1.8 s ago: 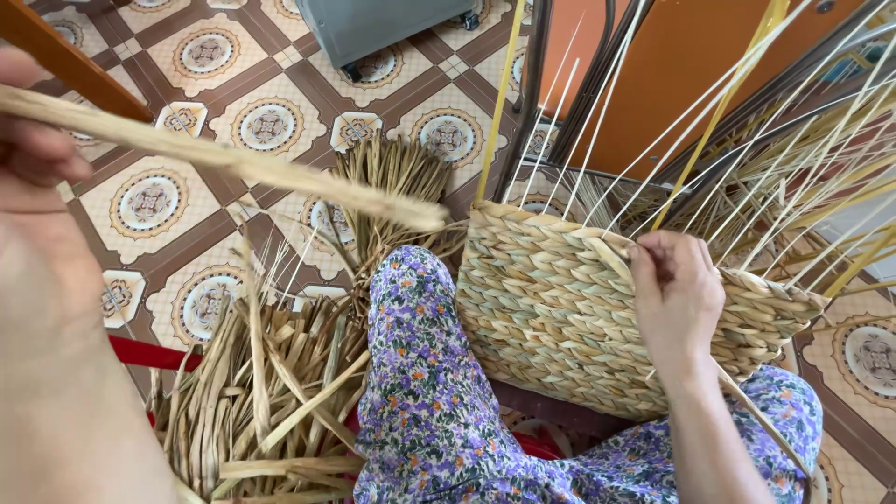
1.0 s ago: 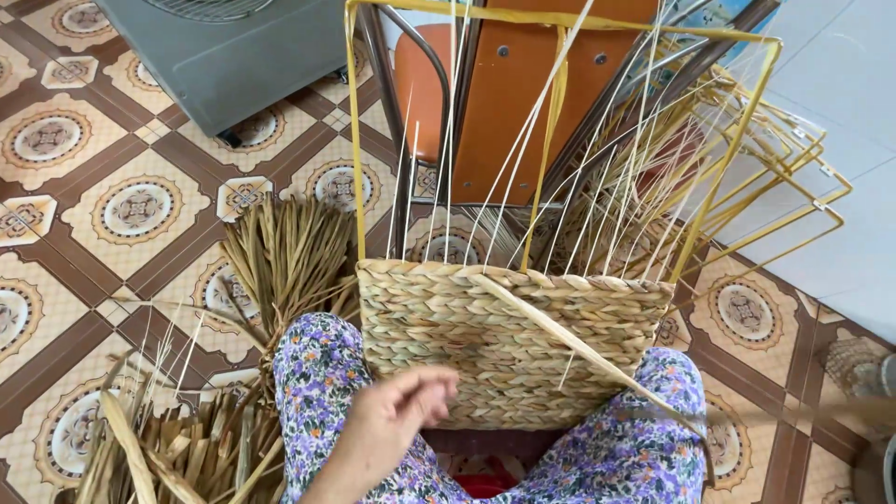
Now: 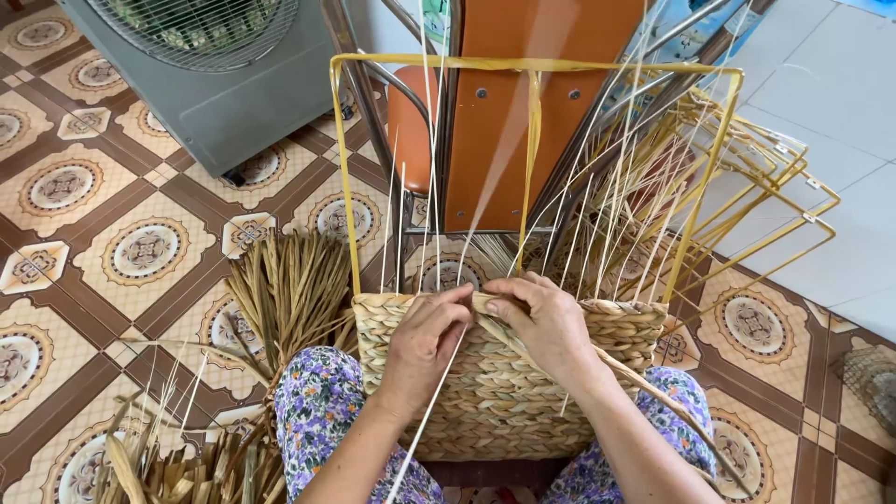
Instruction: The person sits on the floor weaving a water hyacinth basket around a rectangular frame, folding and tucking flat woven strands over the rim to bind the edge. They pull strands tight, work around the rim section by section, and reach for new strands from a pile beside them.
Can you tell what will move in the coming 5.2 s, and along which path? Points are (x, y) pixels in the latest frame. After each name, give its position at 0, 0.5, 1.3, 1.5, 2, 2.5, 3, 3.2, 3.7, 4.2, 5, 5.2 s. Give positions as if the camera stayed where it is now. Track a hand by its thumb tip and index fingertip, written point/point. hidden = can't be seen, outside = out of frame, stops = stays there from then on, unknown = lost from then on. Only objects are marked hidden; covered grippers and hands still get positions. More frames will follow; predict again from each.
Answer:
woven basket panel on yellow rectangular frame: (507, 325) (508, 328) (506, 328) (505, 329) (513, 326) (507, 333) (509, 324) (511, 315) (524, 305) (517, 325) (518, 321) (511, 325)
thick dried water hyacinth strand: (700, 445) (667, 453) (526, 336) (561, 393) (563, 399) (503, 319) (651, 242) (655, 201) (535, 139) (564, 209) (742, 372) (744, 394)
tapered dried water hyacinth strand: (637, 381) (645, 397) (615, 129) (629, 274) (711, 322) (681, 328) (708, 308) (691, 306) (648, 316) (690, 343) (599, 331) (564, 358)
left hand: (469, 324)/(465, 318) (477, 289)/(467, 285) (479, 290)/(479, 291) (493, 289)/(495, 297) (481, 286)/(485, 284) (496, 287)/(498, 286) (515, 294)/(501, 294) (513, 295)/(502, 298) (510, 282)/(510, 287) (516, 287)/(519, 283) (496, 279)/(500, 260) (510, 327)/(543, 287)
right hand: (492, 303)/(492, 286) (501, 329)/(517, 316) (515, 285)/(509, 278) (518, 297)/(514, 276) (555, 315)/(572, 310) (507, 335)/(500, 319) (551, 290)/(555, 280) (540, 268)/(540, 265) (539, 260)/(539, 234) (580, 279)/(569, 269) (637, 346)/(643, 330) (609, 390)/(613, 381)

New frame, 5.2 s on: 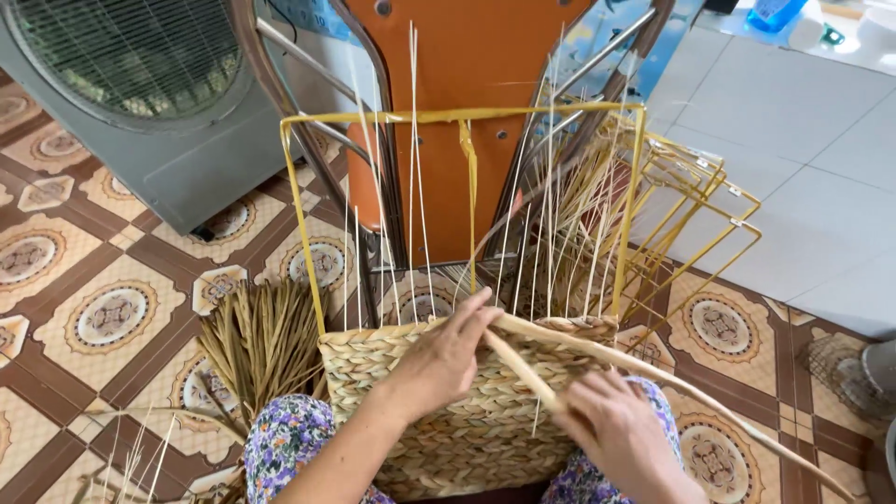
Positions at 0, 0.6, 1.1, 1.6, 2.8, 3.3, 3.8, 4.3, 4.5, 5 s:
thick dried water hyacinth strand: (686, 389) (704, 228) (605, 266) (557, 309) (636, 367) (717, 370) (662, 313) (688, 293) (566, 329) (703, 394)
tapered dried water hyacinth strand: (529, 375) (554, 389) (523, 412) (541, 415) (519, 314) (614, 370) (652, 419) (601, 412) (596, 403) (601, 401)
left hand: (468, 353)/(494, 309) (486, 324)/(485, 320) (498, 321)/(506, 305) (511, 324)/(521, 314) (500, 318)/(502, 318) (498, 314)/(495, 322) (488, 325)/(497, 314) (507, 321)/(514, 318) (523, 322)/(531, 318) (493, 319)/(493, 308)
right hand: (571, 402)/(575, 392) (513, 300)/(511, 292) (551, 314)/(542, 287) (574, 310)/(576, 276) (537, 319)/(540, 321) (568, 313)/(578, 310) (539, 294)/(538, 281) (557, 326)/(561, 303) (563, 335)/(576, 319) (568, 337)/(589, 331)

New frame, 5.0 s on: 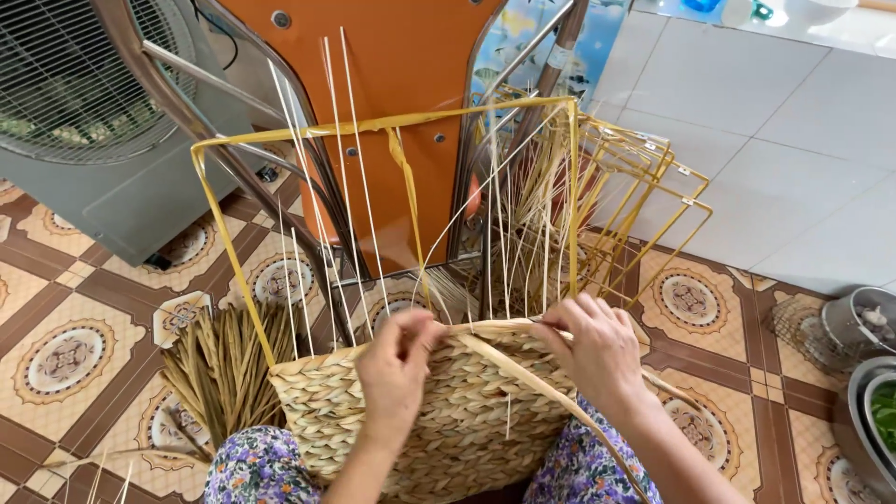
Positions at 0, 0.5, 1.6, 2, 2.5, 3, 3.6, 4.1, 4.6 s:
thick dried water hyacinth strand: (658, 381) (662, 390) (622, 377) (557, 424) (550, 409) (514, 354) (622, 335) (659, 314) (635, 320)
tapered dried water hyacinth strand: (560, 399) (512, 327) (605, 320) (631, 357) (532, 329) (577, 329) (521, 337) (586, 392) (572, 370)
left hand: (447, 327)/(447, 315) (496, 338)/(493, 335) (471, 341)/(474, 324) (490, 316)/(487, 326) (492, 319)/(502, 320) (493, 310)/(489, 309) (497, 318)/(492, 316) (511, 318)/(519, 312) (505, 324)/(499, 312)
right hand: (526, 337)/(547, 328) (525, 326)/(527, 313) (498, 311)/(492, 285) (528, 322)/(513, 313) (553, 329)/(563, 322) (530, 374)/(535, 360) (519, 311)/(519, 301) (546, 324)/(553, 295) (551, 344)/(567, 330)

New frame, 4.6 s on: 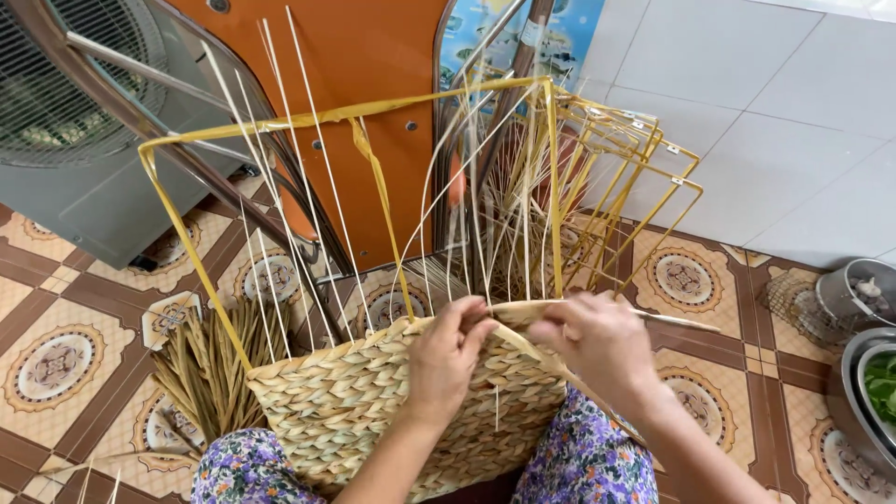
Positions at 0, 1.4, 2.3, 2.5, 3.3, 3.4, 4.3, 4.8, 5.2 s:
thick dried water hyacinth strand: (616, 311) (580, 362) (532, 337) (551, 311) (550, 286) (574, 274) (638, 308) (562, 303) (556, 320)
tapered dried water hyacinth strand: (553, 364) (666, 314) (596, 311) (517, 329) (583, 328) (563, 325) (596, 379) (610, 381) (574, 303)
left hand: (485, 320)/(479, 308) (503, 303)/(506, 308) (511, 290)/(506, 283) (524, 311)/(525, 306) (520, 301)/(513, 304) (517, 302)/(511, 305) (526, 301)/(527, 303) (520, 305)/(511, 303) (542, 294)/(543, 294)
right hand: (533, 338)/(549, 322) (552, 304)/(545, 276) (547, 349)/(552, 326) (570, 315)/(564, 298) (569, 280)/(574, 276) (571, 290)/(575, 284) (565, 307)/(561, 279) (581, 301)/(589, 294) (584, 329)/(586, 318)

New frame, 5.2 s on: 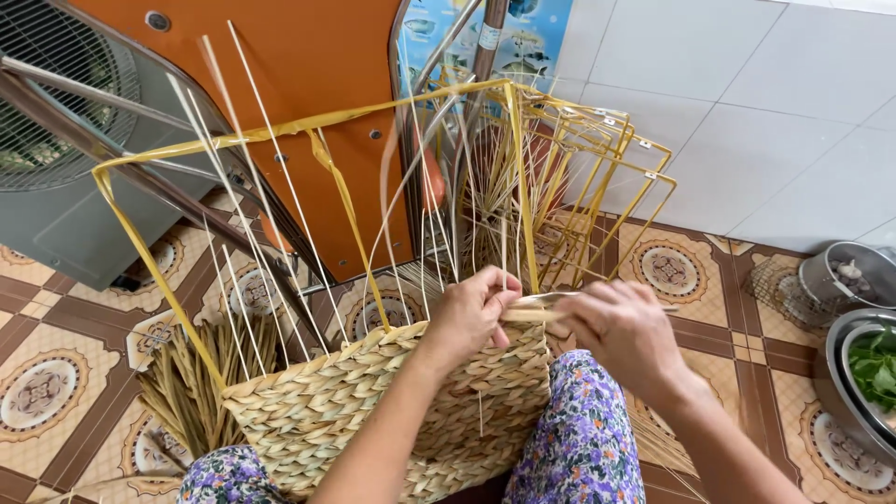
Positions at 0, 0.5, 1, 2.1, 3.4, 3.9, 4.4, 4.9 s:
thick dried water hyacinth strand: (529, 316) (622, 317) (581, 339) (526, 235) (500, 288) (520, 290) (513, 289) (535, 299)
tapered dried water hyacinth strand: (546, 298) (609, 239) (540, 284) (620, 300) (538, 301) (522, 271) (505, 241) (488, 209)
left hand: (513, 291)/(515, 291) (503, 290)/(505, 295) (515, 289)/(522, 284) (533, 309)/(519, 299) (529, 285)/(533, 281) (503, 290)/(513, 280) (515, 267)/(510, 271) (510, 271)/(491, 247)
right hand: (557, 323)/(559, 312) (527, 274)/(523, 270) (548, 286)/(553, 264) (520, 261)/(515, 250) (554, 303)/(549, 279) (534, 281)/(534, 268) (539, 292)/(528, 271) (538, 296)/(529, 285)

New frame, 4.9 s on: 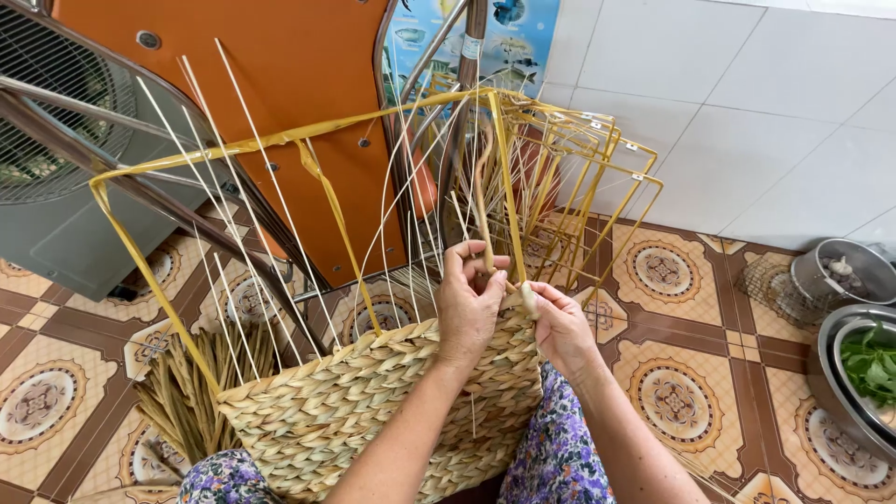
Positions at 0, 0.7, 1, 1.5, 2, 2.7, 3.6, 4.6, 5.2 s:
woven basket panel on yellow rectangular frame: (381, 361) (380, 359) (380, 356) (383, 356) (384, 358) (380, 362) (385, 362) (384, 361) (385, 383)
thick dried water hyacinth strand: (529, 298) (490, 287) (475, 251) hidden hidden hidden hidden hidden hidden
tapered dried water hyacinth strand: (482, 210) (480, 401) (482, 404) (516, 397) (495, 398) (509, 187) (496, 304) (455, 323) (407, 414)
left hand: (504, 270)/(484, 247) (488, 358)/(510, 341) (496, 296)/(502, 285) (503, 310)/(505, 288) (501, 329)/(513, 307) (483, 283)/(489, 284) (476, 332)/(468, 302) (459, 314)/(460, 301) outside/(189, 483)
right hand: (533, 296)/(523, 285) (528, 290)/(518, 265) (513, 282)/(507, 269) (511, 285)/(500, 277) (525, 271)/(522, 265) (505, 285)/(500, 276) (511, 279)/(506, 268) (476, 300)/(470, 291) (470, 302)/(470, 295)

